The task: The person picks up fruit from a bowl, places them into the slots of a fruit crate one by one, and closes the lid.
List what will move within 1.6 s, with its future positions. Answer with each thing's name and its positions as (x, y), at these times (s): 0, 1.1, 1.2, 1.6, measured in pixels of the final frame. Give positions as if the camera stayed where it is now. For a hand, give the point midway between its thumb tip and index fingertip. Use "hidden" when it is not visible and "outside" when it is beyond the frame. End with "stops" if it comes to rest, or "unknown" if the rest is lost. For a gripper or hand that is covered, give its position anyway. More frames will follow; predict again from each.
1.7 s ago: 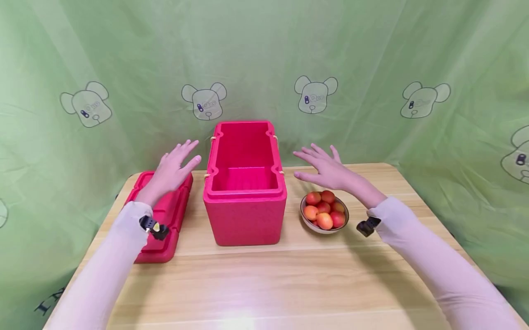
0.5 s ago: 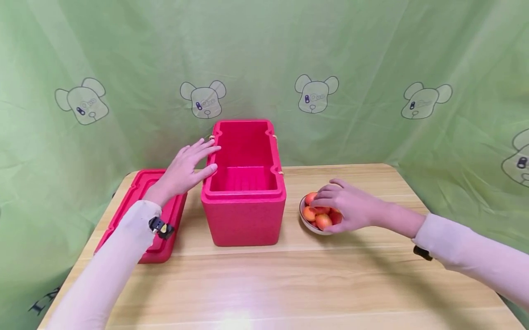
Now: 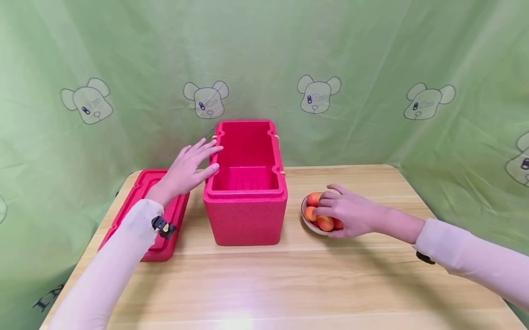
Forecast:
small orange nectarine: (326, 223) (326, 221) (326, 217) (316, 172)
right hand: (333, 223) (335, 221) (336, 217) (325, 175)

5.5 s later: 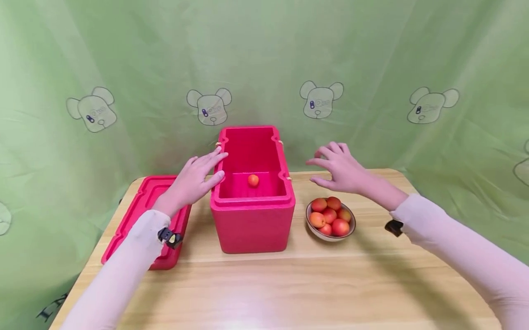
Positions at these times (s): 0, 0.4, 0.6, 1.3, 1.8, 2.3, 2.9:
oval red-orange nectarine: (333, 203) (333, 203) (333, 203) (333, 203) (333, 202) (331, 191) (306, 153)
right hand: (320, 173) (337, 193) (343, 199) (344, 203) (345, 203) (342, 192) (318, 153)

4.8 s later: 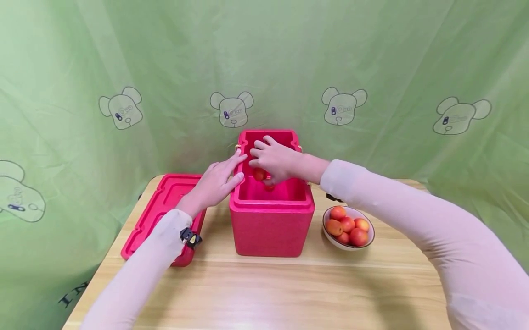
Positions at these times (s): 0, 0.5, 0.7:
oval red-orange nectarine: (260, 174) (256, 195) (256, 195)

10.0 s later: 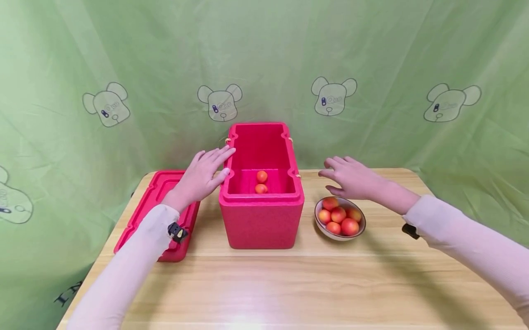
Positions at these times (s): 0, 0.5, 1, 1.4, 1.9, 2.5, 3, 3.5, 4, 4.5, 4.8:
orange nectarine with red blush: (330, 204) (330, 204) (330, 204) (329, 204) (328, 203) (327, 199) (329, 179) (322, 134) (279, 128) (253, 155) (252, 164)
right hand: (335, 182) (339, 197) (340, 202) (344, 205) (344, 206) (341, 200) (344, 180) (337, 137) (294, 130) (267, 155) (265, 165)

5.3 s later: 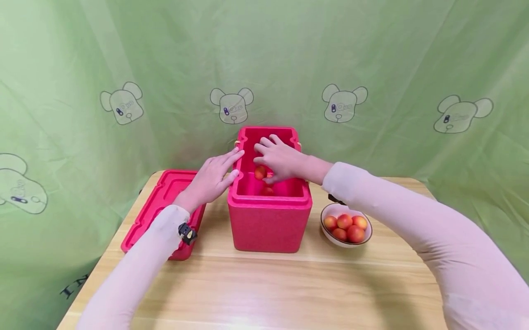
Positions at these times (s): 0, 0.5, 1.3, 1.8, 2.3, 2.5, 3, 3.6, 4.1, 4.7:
red nectarine: (344, 221) (344, 221) (344, 221) (344, 221) (344, 221) (345, 221) (343, 217) (338, 200) (335, 164) (311, 132)
right hand: (273, 173) (272, 171) (321, 156) (343, 189) (354, 215) (355, 219) (353, 217) (349, 201) (346, 166) (322, 135)

